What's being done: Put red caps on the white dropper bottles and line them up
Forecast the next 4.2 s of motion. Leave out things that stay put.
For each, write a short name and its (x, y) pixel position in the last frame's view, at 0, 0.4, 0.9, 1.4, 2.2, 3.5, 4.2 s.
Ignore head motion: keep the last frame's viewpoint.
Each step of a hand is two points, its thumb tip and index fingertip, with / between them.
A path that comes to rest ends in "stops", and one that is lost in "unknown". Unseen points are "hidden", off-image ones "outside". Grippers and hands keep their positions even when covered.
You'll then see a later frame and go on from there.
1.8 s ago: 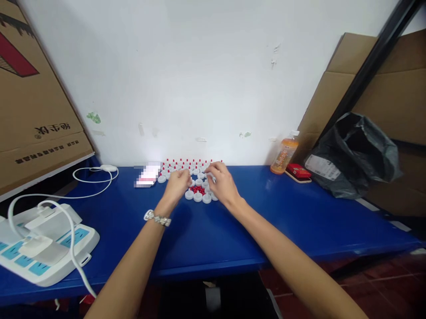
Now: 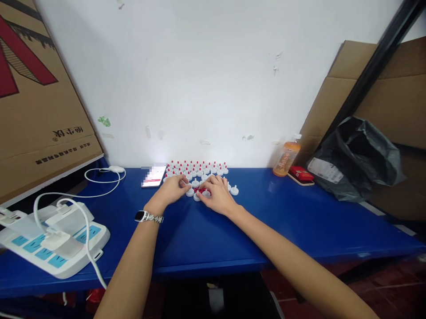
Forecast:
white dropper nozzle top: (198, 196) (210, 179) (201, 172) hidden hidden hidden hidden
white dropper nozzle top: hidden hidden hidden (206, 172) (207, 181) (222, 178) (220, 170)
left hand: (191, 186)/(189, 186) (197, 182)/(194, 185) (197, 179)/(194, 186) (204, 175)/(203, 179) (203, 173)/(201, 183) (208, 183)/(207, 185) (209, 171)/(208, 175)
right hand: (198, 193)/(200, 190) (214, 175)/(212, 174) (200, 169)/(200, 170) (212, 168)/(207, 169) (209, 184)/(209, 179) (223, 174)/(222, 177) (220, 166)/(219, 166)

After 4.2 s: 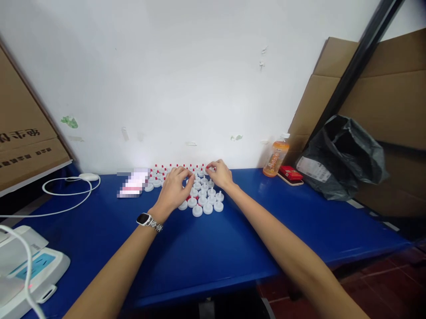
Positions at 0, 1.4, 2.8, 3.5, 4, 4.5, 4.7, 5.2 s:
white dropper nozzle top: hidden (190, 182) (180, 179) hidden hidden hidden hidden hidden
white dropper nozzle top: hidden hidden hidden (189, 185) (188, 184) (186, 180) (203, 174) (195, 178)
left hand: (194, 177)/(193, 181) (182, 173)/(179, 190) (168, 178)/(172, 184) (185, 185)/(182, 191) (185, 180)/(183, 193) (182, 174)/(178, 190) (174, 175)/(170, 189) (178, 183)/(180, 185)
right hand: (207, 170)/(207, 169) (200, 184)/(191, 178) (180, 176)/(181, 176) (188, 187)/(186, 184) (191, 186)/(182, 180) (191, 182)/(182, 180) (208, 175)/(200, 173) (196, 176)/(195, 175)

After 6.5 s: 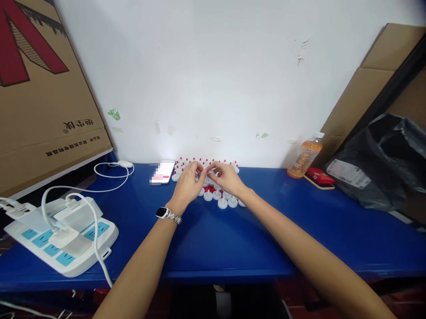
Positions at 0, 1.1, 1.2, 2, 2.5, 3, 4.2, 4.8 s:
white dropper nozzle top: (208, 175) (226, 175) (225, 173) (195, 175) (192, 179) hidden hidden hidden
white dropper nozzle top: hidden hidden hidden hidden hidden (210, 176) (212, 175) (227, 170)
left hand: (205, 171)/(203, 174) (208, 173)/(207, 176) (198, 168)/(199, 172) (187, 173)/(188, 175) (185, 174)/(186, 176) (208, 174)/(207, 177) (213, 174)/(207, 182) (206, 169)/(198, 178)
right hand: (209, 174)/(207, 172) (228, 172)/(227, 171) (225, 171)/(224, 170) (200, 173)/(197, 175) (192, 176)/(194, 176) (213, 176)/(207, 173) (219, 179)/(208, 175) (233, 177)/(222, 171)

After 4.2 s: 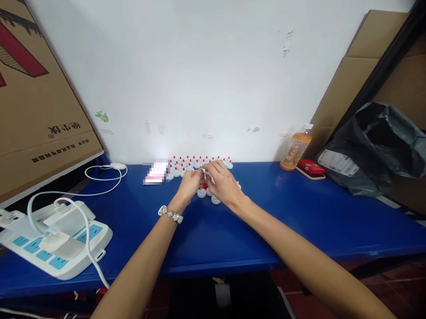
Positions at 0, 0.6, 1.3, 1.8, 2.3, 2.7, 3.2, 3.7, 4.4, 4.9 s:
white dropper nozzle top: (204, 172) (219, 166) (232, 166) (235, 174) (237, 165) (229, 164) stops
left hand: (204, 171)/(199, 179) (198, 166)/(189, 176) (210, 180)/(210, 182) (218, 179)/(217, 185) (224, 169)/(223, 174) (217, 170)/(217, 174) (215, 171)/(214, 170) (213, 170)/(211, 178) (207, 168)/(203, 177) (216, 185)/(214, 187)
right hand: (211, 175)/(199, 171) (224, 172)/(213, 167) (236, 164)/(233, 164) (237, 170)/(234, 170) (237, 162)/(237, 163) (230, 163)/(231, 162) (227, 169)/(221, 167) (218, 173)/(212, 168) (224, 171)/(217, 168) (224, 175)/(221, 172)

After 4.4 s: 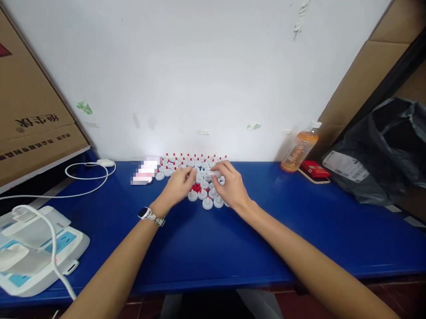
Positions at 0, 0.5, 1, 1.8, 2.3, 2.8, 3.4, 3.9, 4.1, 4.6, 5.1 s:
white dropper nozzle top: (214, 174) (214, 180) (208, 181) (198, 208) (204, 189) (195, 182) (192, 164) hidden hidden hidden hidden
white dropper nozzle top: hidden hidden hidden hidden hidden hidden hidden hidden (199, 179) (202, 181) (213, 172)
left hand: (197, 170)/(192, 180) (207, 190)/(204, 191) (203, 181)/(198, 187) (195, 196)/(192, 196) (186, 181)/(187, 184) (187, 183)/(188, 185) (182, 181)/(183, 183) (185, 175)/(187, 178) (195, 178)/(194, 180) (197, 179)/(197, 183) (192, 170)/(193, 179)
right hand: (216, 175)/(208, 172) (216, 180)/(212, 176) (212, 182)/(210, 180) (201, 205)/(200, 207) (207, 191)/(205, 189) (200, 183)/(195, 183) (191, 162)/(194, 160) (194, 159)/(193, 159) (199, 179)/(196, 175) (201, 183)/(197, 170) (214, 175)/(209, 170)

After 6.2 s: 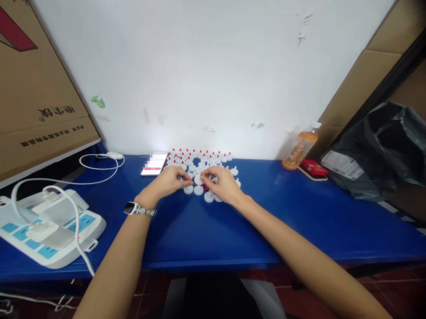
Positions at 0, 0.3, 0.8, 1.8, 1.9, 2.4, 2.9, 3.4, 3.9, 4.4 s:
white dropper nozzle top: (199, 180) (194, 176) (199, 188) (208, 196) (207, 195) (208, 164) (209, 155) hidden hidden hidden
white dropper nozzle top: hidden hidden hidden hidden hidden hidden hidden (215, 169) (204, 164) (223, 164)
left hand: (194, 182)/(192, 184) (186, 176)/(186, 179) (197, 181)/(195, 180) (185, 167)/(189, 165) (186, 167)/(191, 166) (185, 165)/(183, 165) (194, 167)/(191, 165) (212, 165)/(211, 171) (200, 158)/(200, 170) (205, 174)/(205, 176)
right hand: (202, 178)/(201, 180) (198, 173)/(196, 175) (201, 182)/(203, 187) (208, 196)/(205, 192) (206, 194)/(204, 191) (209, 161)/(208, 163) (210, 151)/(209, 152) (212, 170)/(209, 162) (209, 168)/(198, 161) (224, 161)/(223, 159)

